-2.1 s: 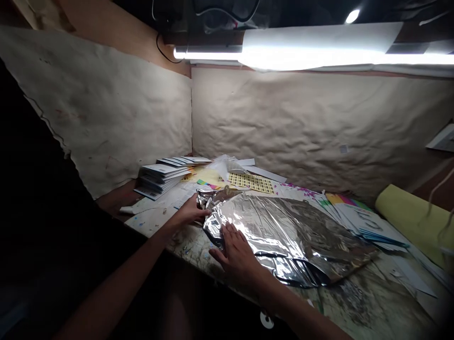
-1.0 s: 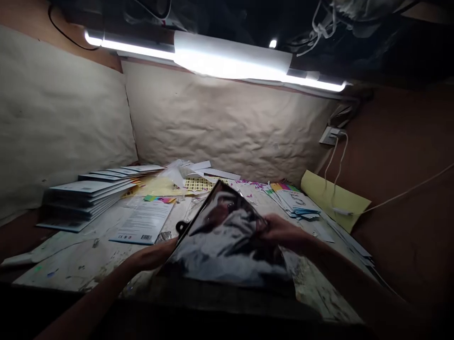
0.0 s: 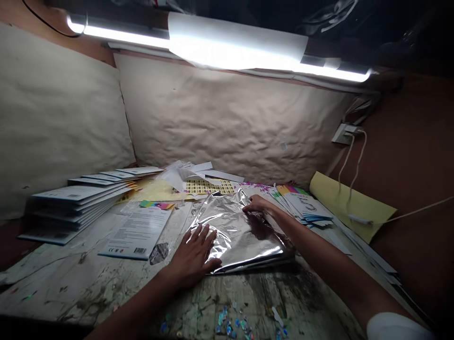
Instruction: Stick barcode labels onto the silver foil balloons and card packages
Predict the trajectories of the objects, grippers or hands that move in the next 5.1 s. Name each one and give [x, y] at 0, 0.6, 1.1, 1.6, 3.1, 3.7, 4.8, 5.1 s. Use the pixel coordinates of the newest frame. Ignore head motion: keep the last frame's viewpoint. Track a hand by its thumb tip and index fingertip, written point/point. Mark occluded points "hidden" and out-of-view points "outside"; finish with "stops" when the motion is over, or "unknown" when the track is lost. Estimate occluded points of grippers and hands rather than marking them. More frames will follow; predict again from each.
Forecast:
silver foil balloon: [238, 234] [250, 189] [233, 287] [221, 259] [235, 284] [239, 270] [234, 265] [235, 262]
left hand: [220, 261]/[217, 233] [212, 189]/[213, 187] [203, 330]/[224, 314] [195, 293]/[193, 307] outside/[215, 300] [208, 286]/[200, 300] [232, 274]/[230, 244] [230, 269]/[227, 241]
right hand: [244, 210]/[250, 204] [280, 196]/[287, 203] [281, 321]/[265, 317] [267, 307]/[256, 275] outside/[252, 313] [275, 317]/[261, 307] [270, 258]/[266, 244] [244, 287]/[238, 253]

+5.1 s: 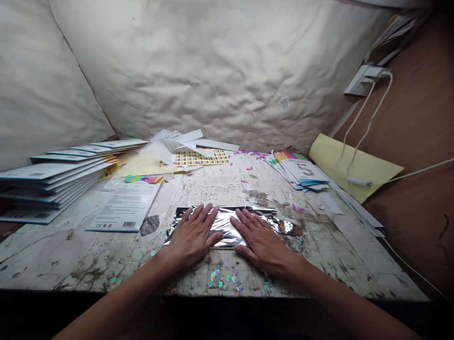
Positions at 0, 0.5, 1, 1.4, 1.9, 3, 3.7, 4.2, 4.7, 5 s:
silver foil balloon: [227, 228] [217, 262] [211, 265] [209, 226] [224, 255] [223, 240] [226, 239] [223, 241] [227, 240] [222, 240]
left hand: [222, 235]/[219, 210] [209, 236]/[218, 234] [180, 306]/[203, 278] [194, 245]/[187, 219] [205, 313]/[215, 267] [207, 241]/[206, 233] [209, 237]/[210, 240] [212, 229]/[208, 219] [231, 257]/[228, 224] [230, 259]/[230, 224]
right hand: [235, 248]/[230, 220] [273, 282]/[249, 257] [235, 286]/[216, 279] [223, 237]/[225, 218] [245, 307]/[249, 257] [240, 241]/[236, 243] [240, 253]/[238, 241] [241, 243]/[243, 261] [241, 238]/[244, 230] [234, 250]/[229, 225]

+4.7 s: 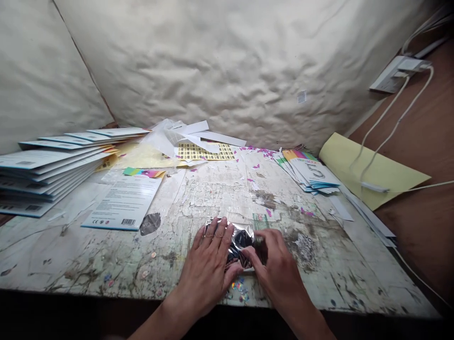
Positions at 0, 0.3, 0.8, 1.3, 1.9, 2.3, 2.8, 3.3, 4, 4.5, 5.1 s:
silver foil balloon: [233, 246] [227, 245] [223, 243] [239, 242] [245, 213] [239, 212] [239, 212] [239, 212] [242, 228] [253, 203] [269, 169]
white card package with rainbow header: [311, 171] [311, 171] [311, 171] [311, 171] [310, 166] [235, 164] [220, 160] [214, 159] [200, 157] [228, 179] [224, 172]
left hand: [236, 263]/[234, 227] [235, 265]/[236, 227] [224, 265]/[220, 221] [234, 258]/[240, 225] [237, 223]/[243, 198] [221, 168]/[214, 156] [209, 151]/[221, 136] [221, 182]/[234, 137] [204, 176]/[209, 132] [221, 199]/[238, 156] [229, 193]/[248, 147]
right hand: [249, 244]/[251, 235] [240, 254]/[235, 228] [236, 255]/[234, 227] [247, 255]/[245, 220] [307, 175]/[307, 172] [269, 161]/[258, 161] [241, 148]/[238, 146] [241, 145]/[233, 146] [241, 243]/[230, 226] unknown

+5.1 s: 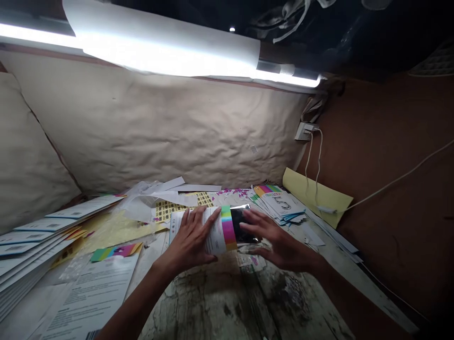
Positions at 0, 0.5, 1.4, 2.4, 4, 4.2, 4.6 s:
white card package with rainbow header: [204, 231] [195, 223] [208, 257] [221, 278] [215, 300] [219, 298] [214, 301]
left hand: [212, 256]/[219, 210] [207, 239]/[216, 202] [205, 213]/[205, 206] [207, 250]/[213, 243] unknown
right hand: [255, 243]/[243, 225] [225, 213]/[217, 209] [218, 223]/[213, 217] [226, 237]/[219, 234] [215, 264]/[216, 263] [216, 266]/[215, 256] [218, 265]/[219, 253]

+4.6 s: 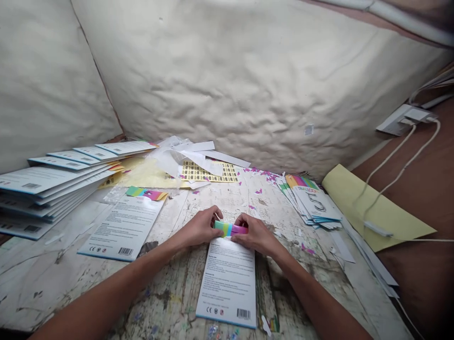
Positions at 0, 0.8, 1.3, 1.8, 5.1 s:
white card package with rainbow header: [229, 274] [214, 274] [218, 260] [218, 258] [196, 233]
left hand: [223, 233]/[223, 219] [232, 239]/[231, 236] [232, 218]/[231, 223] [227, 210]/[224, 220] [214, 291]/[229, 263]
right hand: [233, 238]/[237, 228] [238, 236]/[226, 221] [244, 222]/[232, 214] [240, 218]/[244, 234] [274, 226]/[263, 220]

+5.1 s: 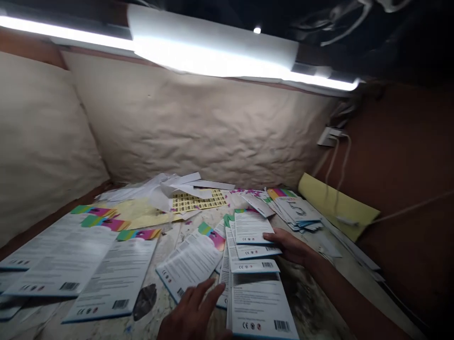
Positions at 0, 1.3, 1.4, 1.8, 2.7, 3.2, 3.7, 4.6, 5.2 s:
white card package with rainbow header: [190, 263] [190, 263] [190, 263] [190, 263] [190, 263] [190, 263] [177, 245] [198, 261] [213, 294]
stack of number 5 card sleeves: [294, 210] [320, 218] stops
white card package with rainbow header: [253, 227] [263, 232] [263, 232] [263, 232] [263, 232] [258, 212] [266, 195] [271, 193] [313, 255]
white card package with rainbow header: [255, 246] [285, 254] [285, 254] [285, 254] [285, 254] [258, 231] [255, 201] [253, 200] [283, 209]
white card package with rainbow header: [252, 263] [284, 276] [284, 276] [284, 276] [285, 274] [245, 244] [243, 214] [251, 209] [256, 205]
white card package with rainbow header: [258, 204] [258, 204] [258, 204] [258, 204] [285, 210] [292, 208] [292, 208] hidden hidden
bunch of white card packages: [260, 302] [316, 314] stops
white card package with rainbow header: hidden [234, 246] [234, 246] [234, 246] [234, 246] [229, 246] [214, 230] [220, 220] [220, 220]
left hand: [222, 322]/[230, 284] [251, 319]/[261, 292] [250, 317]/[261, 292] [248, 310]/[258, 292] [262, 249]/[245, 240] [235, 258]/[231, 234] [216, 244]/[209, 226] [182, 260]/[171, 242] [226, 314]/[232, 286]
right hand: [263, 237]/[255, 235] [294, 214]/[290, 204] [294, 213]/[289, 203] [279, 197]/[281, 193] [280, 203]/[284, 204] [259, 212]/[260, 209] [268, 199]/[269, 199] [272, 197]/[272, 197] [320, 259]/[318, 250]

